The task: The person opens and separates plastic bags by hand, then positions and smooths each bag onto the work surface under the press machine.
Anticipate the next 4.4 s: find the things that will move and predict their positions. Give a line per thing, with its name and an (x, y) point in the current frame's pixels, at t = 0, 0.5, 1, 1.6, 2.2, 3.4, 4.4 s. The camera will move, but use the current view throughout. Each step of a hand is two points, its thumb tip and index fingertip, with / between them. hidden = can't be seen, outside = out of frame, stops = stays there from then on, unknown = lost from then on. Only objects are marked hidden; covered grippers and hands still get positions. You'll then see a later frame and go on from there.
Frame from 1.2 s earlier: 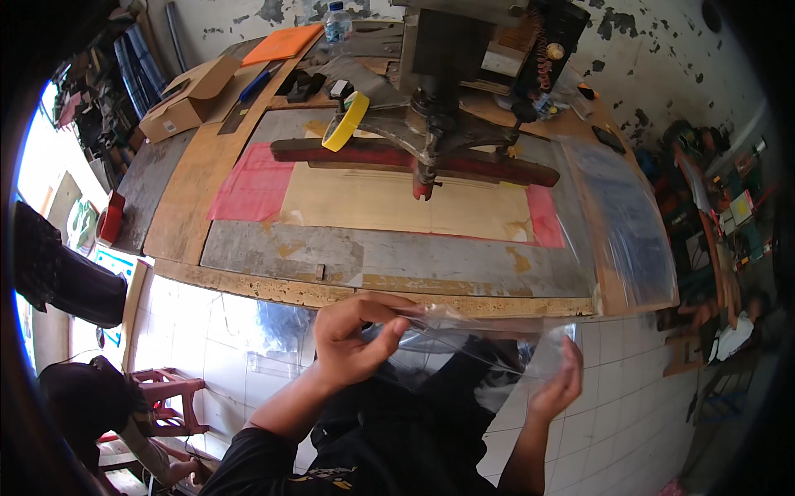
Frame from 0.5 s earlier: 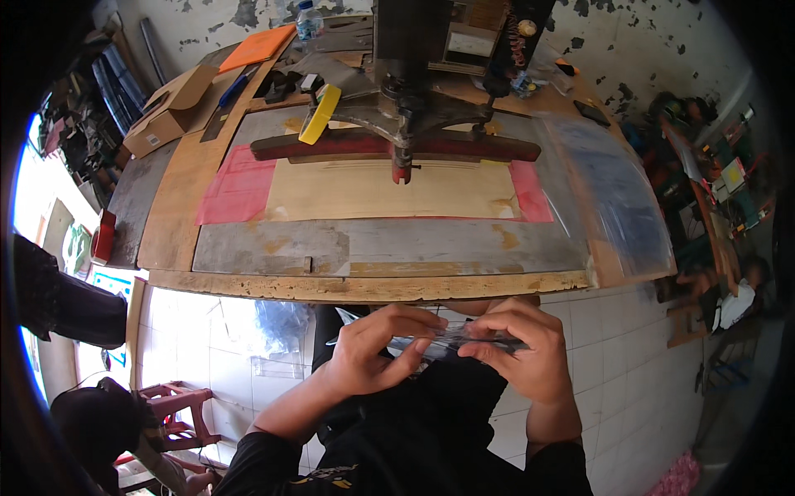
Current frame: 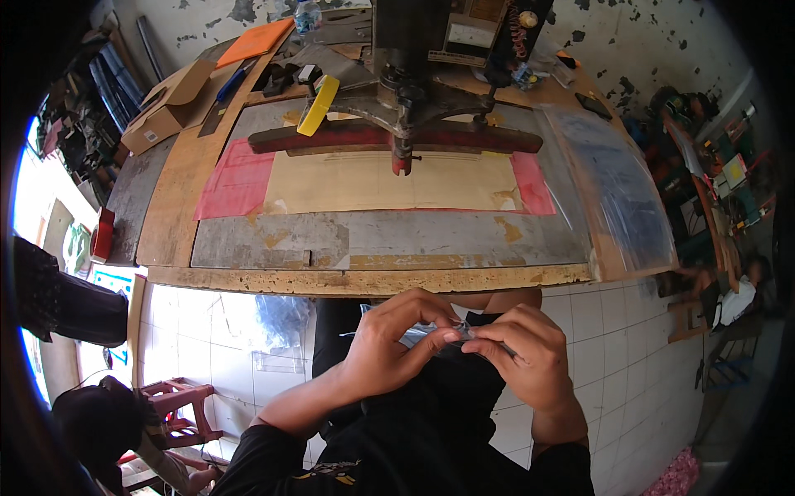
clear plastic bag: (450, 335) (457, 330) (455, 337) (439, 300) (444, 298) (489, 330) (492, 338)
left hand: (454, 335)/(444, 331) (456, 342)/(446, 329) (448, 340)/(446, 334) (353, 258)/(356, 262) (337, 265)/(337, 261) (440, 337)/(424, 316) (448, 359)/(451, 308)
right hand: (467, 347)/(478, 331) (476, 345)/(490, 332) (467, 338)/(477, 326) (503, 352)/(505, 338) (533, 357)/(538, 327) (498, 364)/(499, 339) (523, 335)/(506, 333)

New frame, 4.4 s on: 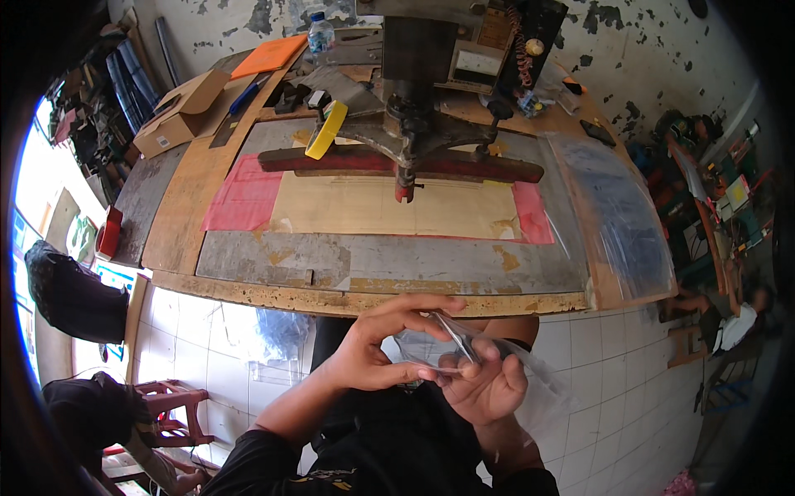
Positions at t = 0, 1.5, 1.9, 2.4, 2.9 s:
clear plastic bag: (482, 363) (463, 378) (462, 375) (461, 368) (536, 367)
left hand: (437, 381)/(444, 333) (461, 367)/(462, 342) (460, 359)/(461, 341) (437, 328)/(432, 313) (473, 435)/(481, 408)
right hand: (514, 361)/(497, 358) (480, 364)/(491, 347) (482, 357)/(492, 342) (488, 366)/(500, 349) (595, 364)/(603, 345)

